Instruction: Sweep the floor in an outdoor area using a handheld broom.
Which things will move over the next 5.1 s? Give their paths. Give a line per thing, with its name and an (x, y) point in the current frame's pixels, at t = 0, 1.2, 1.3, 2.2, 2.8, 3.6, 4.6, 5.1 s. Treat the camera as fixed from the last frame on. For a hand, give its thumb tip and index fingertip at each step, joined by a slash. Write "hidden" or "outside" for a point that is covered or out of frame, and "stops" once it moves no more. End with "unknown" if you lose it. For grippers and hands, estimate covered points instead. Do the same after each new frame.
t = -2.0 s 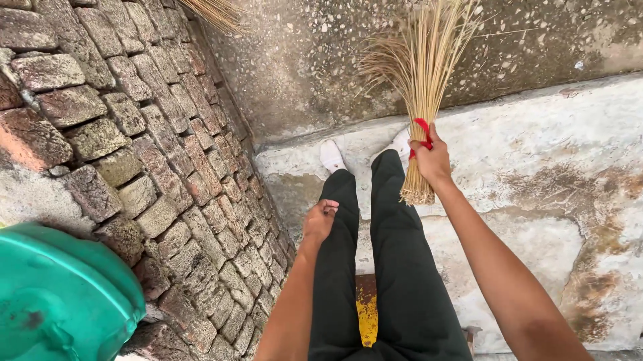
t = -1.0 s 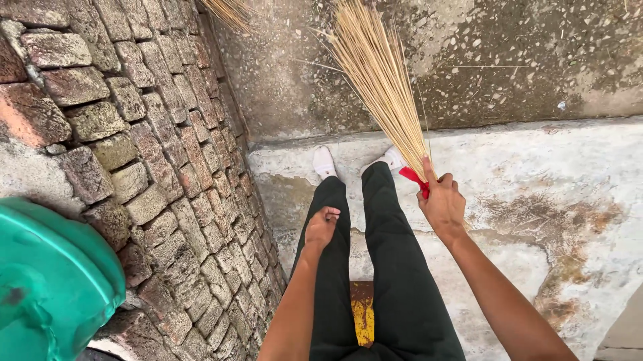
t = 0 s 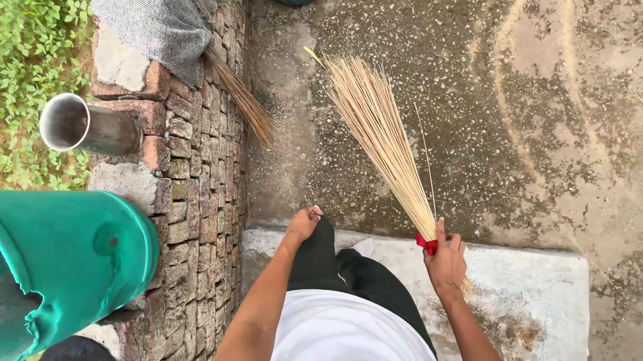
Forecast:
pale straw broom with red tie: (392, 165) outside outside (311, 94) (311, 97) (275, 148) (288, 100) (327, 69)
dark brown broom with grey-green tie: (241, 97) (241, 97) (241, 97) (238, 106) (252, 172) (237, 205) (237, 168) (238, 166)
left hand: (318, 217)/(319, 214) (269, 151)/(270, 150) (273, 150)/(273, 151) (234, 89)/(214, 95) (248, 165)/(243, 176) (232, 200)/(227, 216) (252, 160)/(238, 178) (288, 162)/(289, 168)
right hand: (424, 252)/(441, 219) outside outside (325, 112)/(328, 122) (327, 116)/(330, 125) (293, 155)/(298, 161) (298, 107)/(299, 117) (322, 88)/(324, 90)

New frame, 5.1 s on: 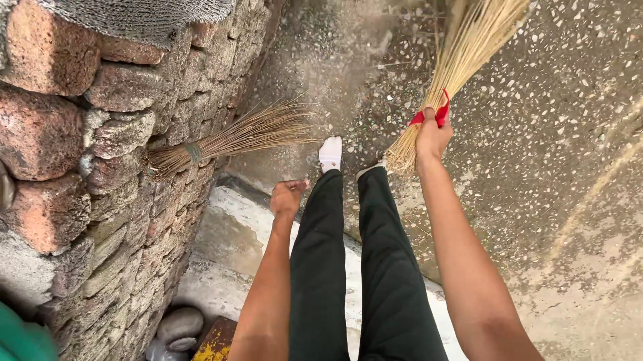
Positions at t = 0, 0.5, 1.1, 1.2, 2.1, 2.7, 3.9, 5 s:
pale straw broom with red tie: (452, 75) (516, 115) (591, 173) (511, 148) (493, 33) outside outside outside
left hand: (306, 181)/(304, 184) (332, 235)/(309, 226) (357, 173)/(344, 189) (363, 172)/(347, 190) (353, 65)/(338, 82) (306, 19)/(302, 38) (332, 5)/(333, 22) unknown
right hand: (422, 106)/(420, 104) (484, 149)/(483, 147) (536, 205)/(549, 198) (479, 219)/(474, 209) (478, 93)/(473, 97) outside outside outside

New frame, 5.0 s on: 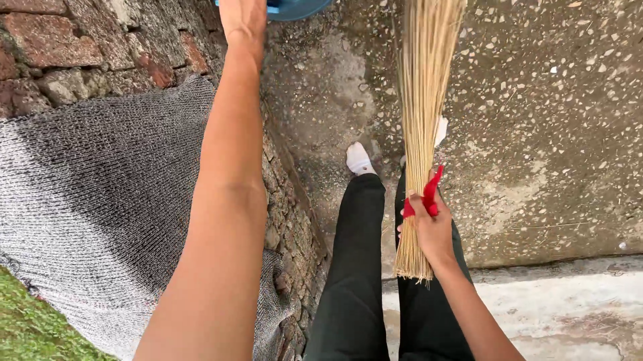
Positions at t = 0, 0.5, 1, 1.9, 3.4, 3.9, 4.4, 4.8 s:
pale straw broom with red tie: (421, 135) (396, 180) (482, 66) outside outside outside outside outside
blue plastic waste bin: hidden (255, 42) (281, 108) (293, 144) stops
right hand: (416, 192)/(432, 172) (437, 216)/(434, 191) (521, 139)/(537, 108) outside outside outside outside outside

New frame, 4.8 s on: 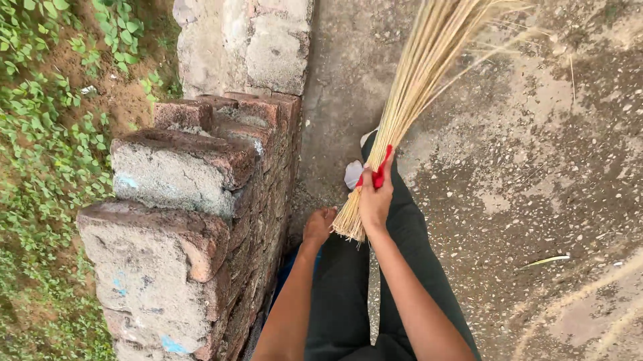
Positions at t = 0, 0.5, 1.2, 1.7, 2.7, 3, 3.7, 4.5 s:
pale straw broom with red tie: (402, 115) (447, 43) outside outside outside outside outside outside
left hand: (335, 207)/(333, 214) (344, 155)/(339, 170) (333, 101)/(329, 111) (305, 67)/(307, 83) (281, 43)/(284, 62) (281, 25)/(282, 45) outside outside
right hand: (370, 167)/(393, 150) (418, 112)/(443, 96) (371, 60)/(377, 59) (375, 18)/(376, 34) outside outside outside outside

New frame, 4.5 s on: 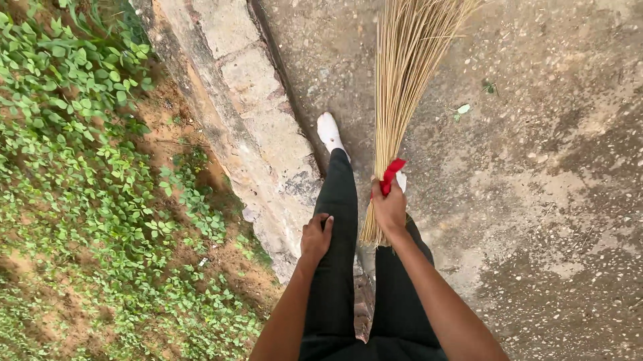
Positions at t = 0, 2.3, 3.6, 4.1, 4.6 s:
pale straw broom with red tie: (394, 120) (455, 13) outside outside outside
right hand: (372, 179)/(378, 185) (438, 76)/(448, 71) outside/(407, 19) outside/(312, 21) outside

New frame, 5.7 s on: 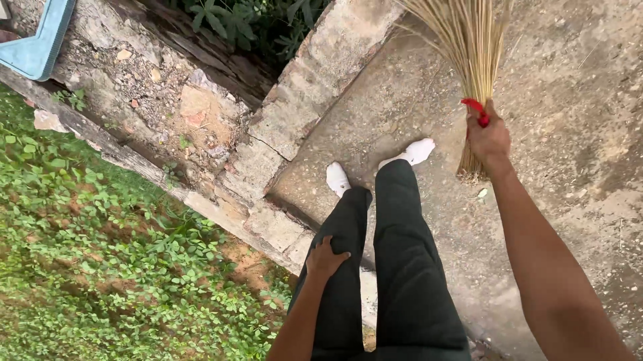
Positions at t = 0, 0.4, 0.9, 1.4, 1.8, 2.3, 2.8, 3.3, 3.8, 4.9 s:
pale straw broom with red tie: (476, 72) (484, 78) (458, 142) (449, 166) (622, 156) (480, 150) (480, 211) (528, 276) (585, 312) outside
left hand: (349, 257)/(328, 236) (357, 247)/(339, 228) (369, 233)/(355, 221) (383, 217)/(369, 204) (389, 203)/(373, 176) (364, 188)/(349, 169) (360, 184)/(347, 166) (376, 222)/(364, 197) (462, 252)/(450, 231) (622, 230)/(582, 226)
right hand: (465, 121)/(482, 106) (481, 132)/(478, 138) (482, 180)/(484, 162) (482, 215)/(483, 201) (579, 190)/(604, 186) (468, 156)/(456, 161) (463, 200)/(446, 195) (501, 268)/(487, 259) (551, 326)/(531, 314) outside

